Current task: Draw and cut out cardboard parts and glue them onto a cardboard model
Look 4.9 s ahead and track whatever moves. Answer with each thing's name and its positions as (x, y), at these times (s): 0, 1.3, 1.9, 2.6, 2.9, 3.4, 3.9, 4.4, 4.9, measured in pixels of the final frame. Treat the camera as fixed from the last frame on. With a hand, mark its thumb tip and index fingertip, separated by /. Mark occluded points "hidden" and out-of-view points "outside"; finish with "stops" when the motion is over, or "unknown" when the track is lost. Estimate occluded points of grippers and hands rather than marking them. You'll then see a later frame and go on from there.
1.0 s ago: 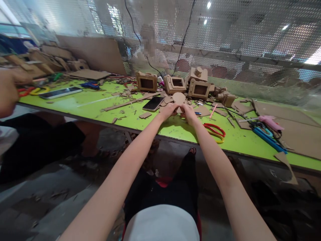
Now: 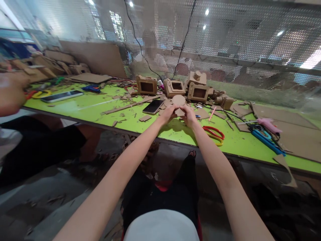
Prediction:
bulb-shaped cardboard cutout: (179, 103) (199, 121) (197, 124) (205, 137) (203, 135) (202, 134) (204, 143) (203, 140) (198, 155)
right hand: (180, 106)/(182, 110) (188, 127)/(187, 134) (183, 131)/(182, 133) (187, 139)/(186, 137) (186, 139)/(185, 137) (185, 137)/(185, 135) (187, 140)/(186, 137) (186, 140)/(188, 139) (187, 146)/(184, 143)

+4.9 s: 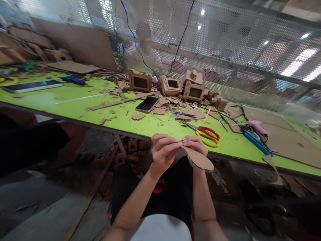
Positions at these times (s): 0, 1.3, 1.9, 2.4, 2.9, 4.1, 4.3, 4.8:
bulb-shaped cardboard cutout: (198, 158) (203, 147) (203, 152) (201, 157) (208, 157) (176, 139) (174, 139) (175, 135)
left hand: (180, 146)/(181, 145) (182, 140)/(182, 138) (186, 143)/(186, 137) (184, 145)/(185, 140) (191, 148)/(193, 144) (172, 157)/(174, 156) (173, 155)/(173, 155) (173, 152)/(173, 153)
right hand: (186, 149)/(183, 145) (187, 141)/(190, 139) (189, 144)/(187, 142) (186, 148)/(184, 142) (192, 153)/(185, 147) (177, 158)/(174, 157) (177, 157)/(174, 156) (177, 153)/(174, 154)

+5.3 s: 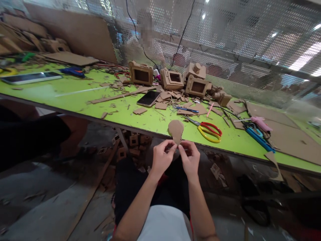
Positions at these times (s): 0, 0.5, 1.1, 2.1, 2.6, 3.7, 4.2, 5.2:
bulb-shaped cardboard cutout: (176, 131) (177, 131) (180, 139) (181, 138) (179, 140) (180, 135) (180, 135) (183, 138)
left hand: (177, 145)/(177, 147) (178, 145)/(168, 147) (178, 142)/(173, 145) (176, 150)/(176, 155) (176, 154)/(177, 157) (172, 145)/(173, 149) (177, 150)/(176, 149) (173, 153)/(178, 152)
right hand: (179, 145)/(180, 144) (179, 145)/(186, 147) (184, 144)/(181, 145) (179, 151)/(179, 147) (176, 154)/(179, 150) (178, 152)/(177, 144) (182, 151)/(181, 146) (179, 149)/(177, 152)

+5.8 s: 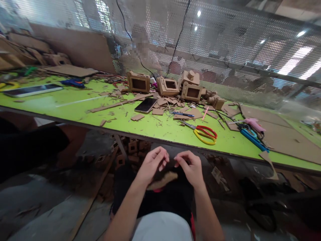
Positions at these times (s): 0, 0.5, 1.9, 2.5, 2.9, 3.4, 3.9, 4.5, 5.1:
bulb-shaped cardboard cutout: (163, 181) (173, 194) (182, 139) (184, 150) (185, 153) (184, 159) (180, 161) (185, 181) (183, 136)
right hand: (176, 158)/(173, 160) (174, 174)/(173, 173) (185, 153)/(186, 143) (181, 154)/(182, 151) (183, 158)/(184, 156) (182, 160)/(182, 159) (181, 163)/(180, 162) (192, 181)/(185, 178) (183, 157)/(183, 139)

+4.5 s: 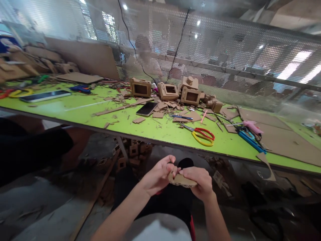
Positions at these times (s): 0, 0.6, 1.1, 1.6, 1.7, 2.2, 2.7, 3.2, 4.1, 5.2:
bulb-shaped cardboard cutout: (182, 180) (180, 138) (160, 115) (162, 114) (155, 110) (158, 109) (160, 112) (159, 113) (161, 117) (161, 117)
pink hot glue gun: (252, 127) (252, 127) (255, 121) (257, 115) (258, 97) (193, 106) (185, 117) (178, 128) (186, 118) (188, 117)
left hand: (171, 166)/(173, 162) (187, 150)/(179, 142) (161, 120)/(161, 115) (164, 118)/(164, 112) (156, 115)/(159, 110) (157, 114)/(161, 111) (157, 115)/(161, 115) (158, 114)/(161, 115) (162, 125)/(163, 114) (161, 124)/(164, 113)
right hand: (189, 181)/(181, 178) (180, 158)/(181, 140) unknown

